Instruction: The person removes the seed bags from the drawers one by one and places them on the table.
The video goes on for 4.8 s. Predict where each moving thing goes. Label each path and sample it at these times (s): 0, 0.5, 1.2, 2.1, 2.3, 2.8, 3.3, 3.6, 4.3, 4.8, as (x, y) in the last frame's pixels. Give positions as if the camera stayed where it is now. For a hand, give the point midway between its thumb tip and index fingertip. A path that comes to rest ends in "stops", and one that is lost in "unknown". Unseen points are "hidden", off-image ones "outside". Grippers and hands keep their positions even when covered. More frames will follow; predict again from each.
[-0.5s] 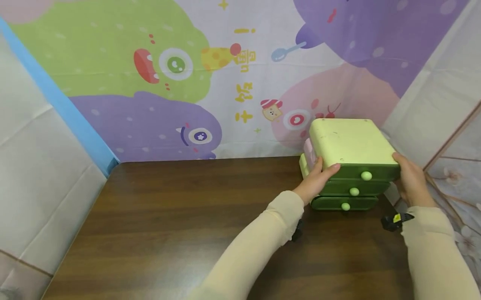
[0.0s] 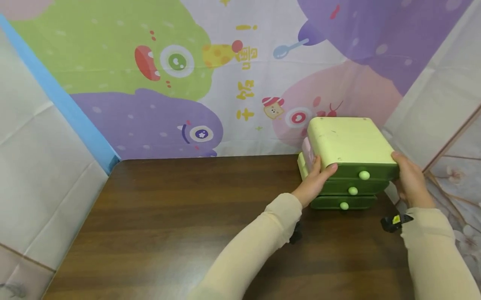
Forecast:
green three-drawer cabinet: (349, 162) (336, 162) (304, 165) (269, 170) (264, 172) (251, 176) stops
green top drawer with knob: (363, 172) (346, 172) (308, 176) (270, 183) (265, 185) (253, 189) stops
left hand: (319, 158) (302, 159) (266, 164) (229, 170) (223, 173) (211, 177) (209, 178) (208, 177) (214, 159) (214, 160)

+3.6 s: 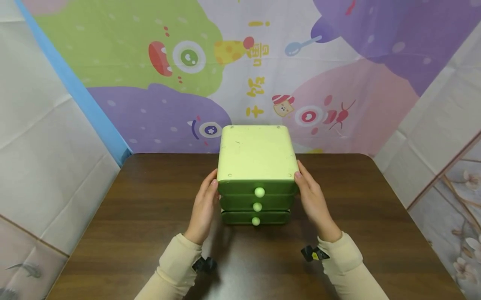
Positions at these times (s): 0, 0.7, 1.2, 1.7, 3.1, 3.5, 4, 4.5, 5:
green top drawer with knob: (259, 187) (259, 187) (259, 187) (259, 187) (259, 187) (260, 187) (259, 190) (259, 197) (260, 205)
left hand: (216, 172) (223, 155) stops
right hand: (292, 165) (292, 165) (297, 165) (278, 186) (251, 191) (251, 191) (251, 193) (251, 204) (253, 218)

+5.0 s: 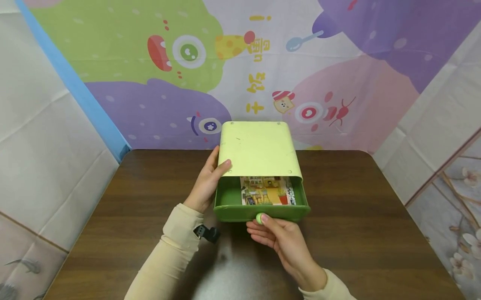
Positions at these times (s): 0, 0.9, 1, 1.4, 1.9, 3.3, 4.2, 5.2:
green top drawer with knob: (261, 202) (262, 211) stops
pink illustrated seed packet: (265, 191) (265, 191) (265, 191) (265, 191) (265, 191) (265, 191) (261, 207) (259, 207)
right hand: (253, 214) (254, 236) (254, 238) (256, 242) (254, 243) (284, 264) (266, 200) (262, 198)

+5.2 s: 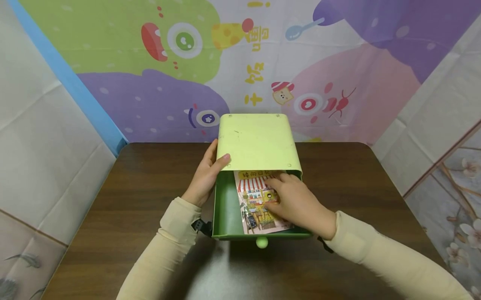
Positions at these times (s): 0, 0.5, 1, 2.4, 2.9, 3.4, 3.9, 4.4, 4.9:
pink illustrated seed packet: (259, 203) (257, 202) (256, 203) (244, 203) (245, 202) (249, 198) (259, 200) (270, 209) (303, 201)
right hand: (261, 192) (262, 190) (260, 185) (263, 179) (258, 188) (263, 183) (270, 188) (277, 196) (308, 186)

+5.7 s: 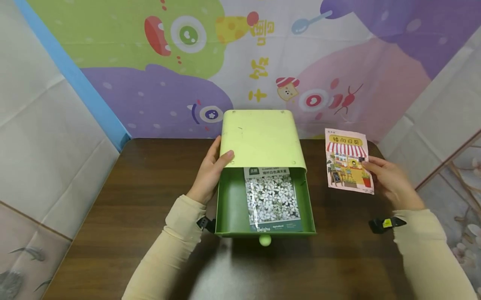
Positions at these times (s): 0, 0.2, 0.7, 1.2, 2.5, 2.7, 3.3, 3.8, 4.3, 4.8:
pink illustrated seed packet: (341, 173) (343, 171) (335, 185) stops

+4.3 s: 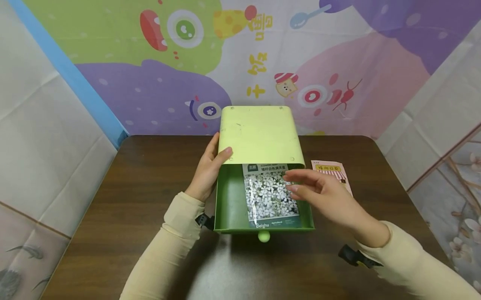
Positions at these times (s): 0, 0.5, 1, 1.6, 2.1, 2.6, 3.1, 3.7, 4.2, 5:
white-flower seed packet: (271, 196) (271, 196) (268, 196) (262, 195) (253, 195) (254, 195) (253, 195) (247, 196) stops
right hand: (283, 180) (271, 184) (262, 192) (258, 198) (249, 199) (255, 185) (263, 174) (268, 171) (269, 168) (265, 182)

